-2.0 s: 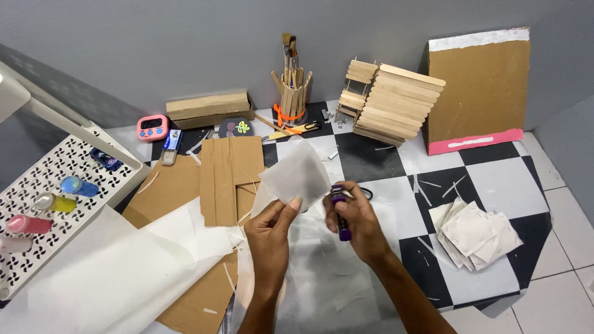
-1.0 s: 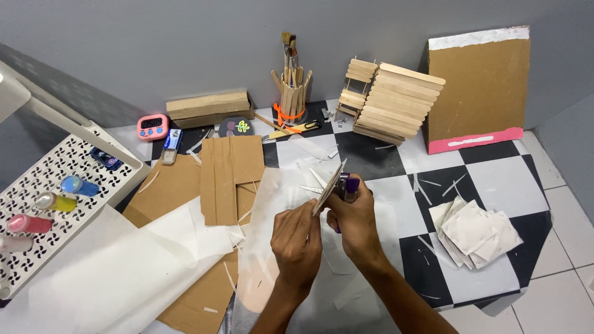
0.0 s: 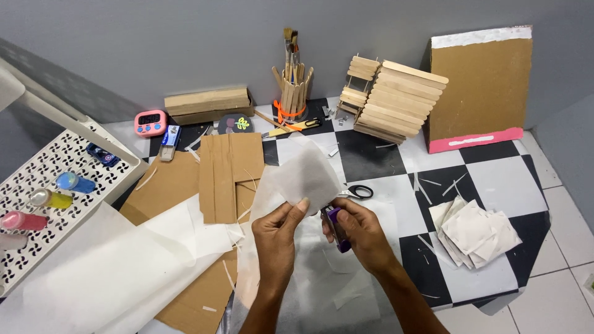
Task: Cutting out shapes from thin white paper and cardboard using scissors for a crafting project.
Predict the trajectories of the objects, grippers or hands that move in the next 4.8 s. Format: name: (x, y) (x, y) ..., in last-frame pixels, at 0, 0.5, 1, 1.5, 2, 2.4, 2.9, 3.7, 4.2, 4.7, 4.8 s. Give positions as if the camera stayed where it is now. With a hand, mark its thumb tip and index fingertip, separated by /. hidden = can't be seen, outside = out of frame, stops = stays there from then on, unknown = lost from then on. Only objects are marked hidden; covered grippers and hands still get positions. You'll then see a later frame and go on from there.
small folded white paper pouch: (305, 178) (314, 181) (317, 179) (319, 196) (311, 206) (318, 183) (316, 177) (308, 175) (312, 172) (321, 175) (324, 175)
purple stapler: (337, 228) (341, 224) (340, 222) (373, 196) (353, 199) (357, 205) (362, 204) (348, 219) stops
left hand: (306, 202)/(296, 230) (314, 203)/(303, 231) (317, 202)/(318, 226) (305, 205)/(300, 221) (301, 209)/(303, 206) (318, 204)/(310, 215) (321, 204)/(316, 225) (314, 206)/(310, 199) (316, 202)/(315, 200) (323, 204)/(326, 209) (326, 204)/(327, 208)
right hand: (339, 211)/(319, 204) (337, 206)/(326, 213) (335, 202)/(332, 220) (354, 189)/(364, 175) (328, 213)/(337, 186) (329, 200)/(349, 185) (335, 199)/(353, 184) (352, 218)/(330, 205) (344, 207)/(318, 197) (338, 200)/(329, 203) (339, 203)/(333, 208)

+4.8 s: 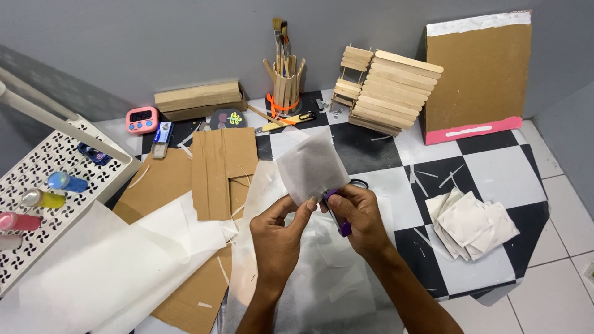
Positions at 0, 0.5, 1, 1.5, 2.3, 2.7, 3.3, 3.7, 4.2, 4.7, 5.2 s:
small folded white paper pouch: (313, 170) (307, 170) (303, 180) (307, 193) (299, 175) (309, 176) (314, 179) (318, 180) (302, 186) (311, 186) (297, 169)
purple stapler: (338, 212) (343, 210) (350, 200) (365, 197) (345, 216) (343, 213) (343, 210) (350, 214) (360, 199) (357, 201) (346, 216)
left hand: (315, 200)/(317, 203) (310, 198)/(309, 195) (321, 205)/(315, 199) (301, 205)/(300, 200) (299, 196)/(288, 213) (308, 198)/(293, 219) (310, 200)/(309, 208) (314, 203)/(313, 210) (285, 196)/(269, 222) (298, 185)/(298, 173) (302, 194)/(297, 191)
right hand: (330, 198)/(325, 204) (336, 197)/(315, 190) (325, 195)/(335, 174) (327, 202)/(346, 175) (322, 212)/(312, 206) (321, 208)/(312, 203) (326, 208)/(321, 209) (329, 210)/(325, 209) (345, 200)/(335, 185) (324, 191)/(333, 175) (330, 198)/(320, 188)

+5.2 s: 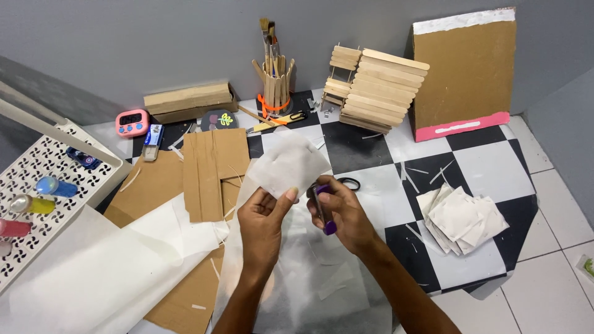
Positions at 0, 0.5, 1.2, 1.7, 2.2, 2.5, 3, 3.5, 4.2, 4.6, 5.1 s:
small folded white paper pouch: (289, 168) (300, 171) (307, 172) (269, 170) (255, 172) (254, 177) (255, 175) (254, 173) (261, 175) (271, 177) (280, 182)
purple stapler: (323, 209) (330, 206) (332, 206) (341, 179) (371, 193) stops
black-handled scissors: (343, 185) (343, 185) (343, 185) (343, 185) (343, 185) (322, 189) (311, 195) (309, 229) (308, 220) (309, 213) (313, 205)
left hand: (294, 193)/(289, 190) (295, 201)/(291, 197) (304, 197)/(300, 191) (281, 192)/(269, 185) (279, 188)/(264, 179) (280, 190)/(264, 181) (282, 188)/(265, 178) (284, 183)/(268, 174) (295, 185)/(275, 175) (304, 190)/(285, 179) (303, 194)/(296, 185)
right hand: (321, 196)/(312, 186) (320, 191)/(318, 201) (318, 190)/(321, 206) (342, 181)/(348, 165) (331, 198)/(331, 181) (343, 211)/(329, 186) (336, 206)/(328, 173) (307, 250)/(299, 211) (301, 239)/(301, 208) (304, 237)/(305, 205) (307, 230)/(306, 201)

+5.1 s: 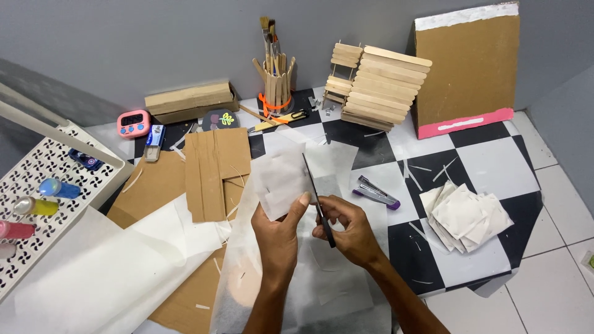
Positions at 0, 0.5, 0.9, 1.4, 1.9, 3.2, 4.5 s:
small folded white paper pouch: (283, 182) (294, 185) (293, 182) (312, 183) (282, 186) (275, 176) (306, 174)
black-handled scissors: (320, 206) (324, 198) (330, 189) (360, 172) (337, 210) (318, 209) (348, 171)
left hand: (306, 193)/(298, 184) (320, 198)/(305, 187) (318, 197)/(306, 192) (299, 199)/(300, 194) (309, 196)/(310, 199) (304, 188)/(297, 186) (324, 196)/(320, 192)
right hand: (310, 230)/(308, 200) (312, 225)/(314, 195) (318, 214)/(322, 191) (332, 197)/(343, 171) (323, 229)/(323, 197) (306, 232)/(308, 205) (322, 195)/(333, 174)

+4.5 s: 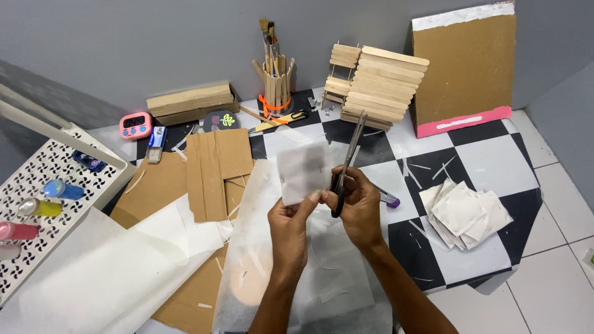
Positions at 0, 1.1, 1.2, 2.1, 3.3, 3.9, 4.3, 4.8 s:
small folded white paper pouch: (304, 173) (277, 168) (277, 168) (282, 171) (292, 176) (288, 170) (301, 173) (306, 178)
black-handled scissors: (346, 169) (319, 214) (320, 213) (316, 208) (319, 189) (325, 193) (317, 192) (317, 192)
left hand: (322, 193)/(318, 190) (302, 189)/(299, 187) (303, 191)/(299, 187) (305, 192)/(301, 188) (311, 195)/(300, 216) (284, 194)/(282, 216) (297, 196)/(290, 221) (284, 194)/(292, 218)
right hand: (321, 193)/(331, 172) (308, 233)/(305, 208) (309, 233)/(305, 208) (307, 230)/(306, 207) (312, 211)/(312, 191) (331, 202)/(333, 198) (333, 176)/(332, 152) (327, 179)/(328, 156)

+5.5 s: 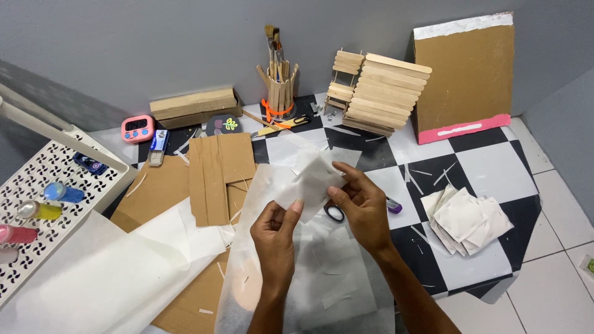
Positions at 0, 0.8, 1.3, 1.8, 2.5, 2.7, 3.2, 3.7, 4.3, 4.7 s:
small folded white paper pouch: (310, 184) (270, 178) (273, 180) (286, 182) (295, 184) (296, 183) (279, 184) (304, 182) (284, 180) (288, 182)
purple stapler: (393, 204) (393, 204) (359, 183) (326, 222) (329, 216) (332, 217) (334, 205) (340, 201) (316, 229) (318, 228)
left hand: (299, 202)/(281, 231) (283, 200)/(273, 179) (288, 195)/(274, 179) (296, 196)/(292, 188) (310, 199)/(307, 192) (318, 202)/(312, 200) (289, 194)/(292, 201) (307, 198)/(308, 194) (294, 201)/(292, 191) (297, 202)/(295, 200)
right hand: (331, 189)/(334, 163) (345, 192)/(341, 175) (348, 197)/(354, 169) (325, 215)/(312, 195) (319, 210)/(317, 214) (318, 209)/(323, 219) (331, 206)/(315, 191) (320, 201)/(328, 183) (314, 211)/(304, 202) (318, 212)/(304, 202)

